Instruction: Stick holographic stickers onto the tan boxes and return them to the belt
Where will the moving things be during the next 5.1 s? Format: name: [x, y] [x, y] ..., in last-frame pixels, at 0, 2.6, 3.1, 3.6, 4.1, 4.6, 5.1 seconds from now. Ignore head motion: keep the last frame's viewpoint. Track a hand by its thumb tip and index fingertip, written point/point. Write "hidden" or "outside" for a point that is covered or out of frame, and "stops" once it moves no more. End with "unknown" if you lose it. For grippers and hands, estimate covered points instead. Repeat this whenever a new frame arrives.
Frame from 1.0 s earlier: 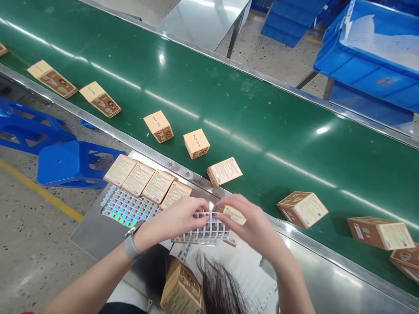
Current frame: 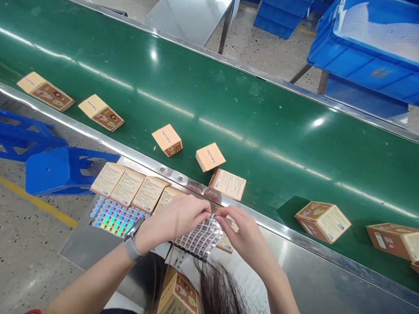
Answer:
holographic sticker sheet: [200, 237] hidden hidden hidden [242, 257] [234, 250] [263, 262]

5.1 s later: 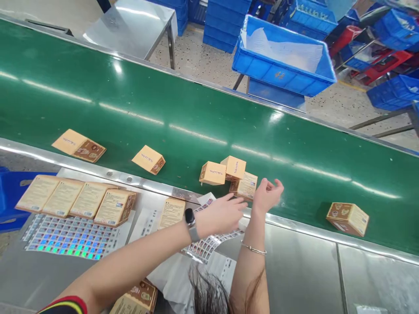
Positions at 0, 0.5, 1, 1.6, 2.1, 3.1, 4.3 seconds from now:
holographic sticker sheet: [208, 240] outside [169, 303] [151, 292] [101, 287] [17, 191] outside
tan box: [234, 167] [240, 171] [225, 183] [164, 178] [125, 173] outside [41, 311]
tan box: [213, 174] [213, 174] [205, 184] [136, 175] [100, 169] outside [5, 305]
tan box: [149, 160] [149, 160] [149, 160] [149, 160] [92, 164] outside outside
tan box: [79, 146] [79, 146] [79, 146] [79, 146] [79, 146] [129, 148] [87, 221]
left hand: [236, 222]/[234, 221] [176, 305]/outside [154, 290]/[142, 306] [138, 287]/[130, 300] [96, 273]/[89, 286] [6, 175]/[23, 182] outside
right hand: [263, 175]/[272, 178] [243, 167]/[257, 162] [237, 192]/[247, 168] [192, 184]/[203, 167] [161, 178]/[172, 158] [137, 193]/[173, 167] [106, 268]/[135, 247]

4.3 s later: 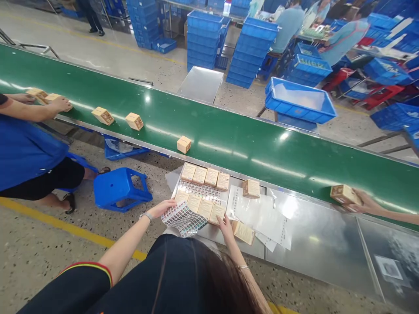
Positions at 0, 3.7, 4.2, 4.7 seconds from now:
holographic sticker sheet: [184, 219] hidden [156, 275] [160, 266]
tan box: [205, 208] [206, 217] stops
tan box: [193, 202] [193, 214] stops
tan box: [181, 197] [180, 210] stops
tan box: [134, 121] [233, 210] [233, 227] [229, 224]
right hand: [217, 215]/[220, 212] [235, 215]/[235, 203] [235, 226]/[234, 220] [242, 203]/[242, 199]

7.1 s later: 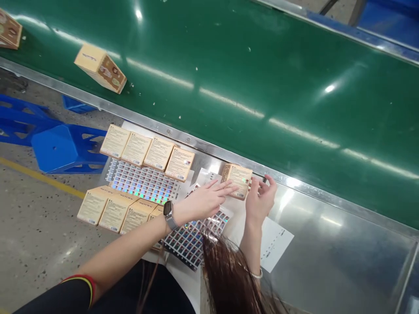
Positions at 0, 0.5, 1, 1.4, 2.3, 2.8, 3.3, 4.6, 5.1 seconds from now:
holographic sticker sheet: [195, 237] [182, 237] [166, 251] [172, 233] [161, 234] [173, 234] [173, 235] [185, 217] [171, 225]
tan box: [238, 181] [254, 164] [320, 138] stops
tan box: [179, 163] [179, 163] [180, 167] [333, 183] stops
tan box: [100, 69] [100, 69] [100, 69] [100, 69] [214, 162] [202, 163] stops
left hand: [219, 205]/[220, 208] [192, 210]/[194, 208] [178, 221]/[182, 224] [173, 212]/[173, 209] [165, 213]/[167, 211] [178, 208]/[180, 211] [186, 203]/[183, 207] [192, 192]/[191, 194] [177, 198]/[177, 204]
right hand: [252, 176]/[264, 174] [251, 161]/[300, 155] [184, 182]/[191, 149] [219, 147]/[235, 132] [213, 156]/[222, 150] [191, 207]/[186, 205] [221, 182]/[220, 184] [204, 180]/[204, 177] [189, 198]/[183, 196]

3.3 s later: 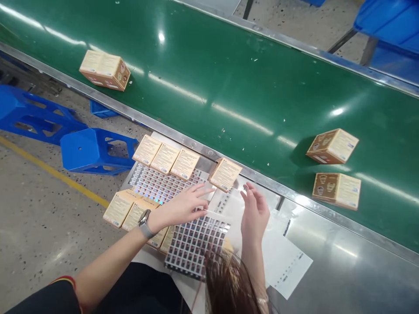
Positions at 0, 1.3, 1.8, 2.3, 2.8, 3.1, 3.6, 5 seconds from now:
holographic sticker sheet: [195, 244] [207, 228] [198, 234] [177, 226] [132, 220] [134, 219] [132, 218] [122, 210]
left hand: [208, 214]/[204, 217] [215, 204]/[213, 205] [203, 207]/[203, 213] [177, 201]/[175, 208] [164, 192]/[158, 198] [163, 192]/[157, 199] [165, 192]/[159, 197] [151, 183]/[144, 189]
right hand: [244, 196]/[242, 198] [229, 193]/[228, 190] [216, 209]/[211, 207] [202, 205]/[199, 204] [197, 170]/[197, 173] [197, 168]/[197, 171] [202, 168]/[208, 169] [176, 160]/[179, 167]

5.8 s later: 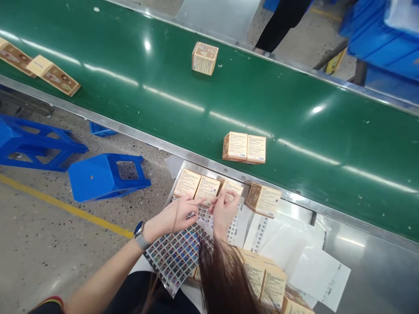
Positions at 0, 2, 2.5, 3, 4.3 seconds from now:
holographic sticker sheet: [175, 253] hidden hidden [205, 253] [242, 245]
tan box: [205, 58] [230, 68] [255, 84] [209, 190] [209, 190]
right hand: [224, 188]/[226, 194] [234, 89]/[240, 61] [260, 94]/[281, 71] [258, 171]/[259, 166] [274, 229]/[270, 217]

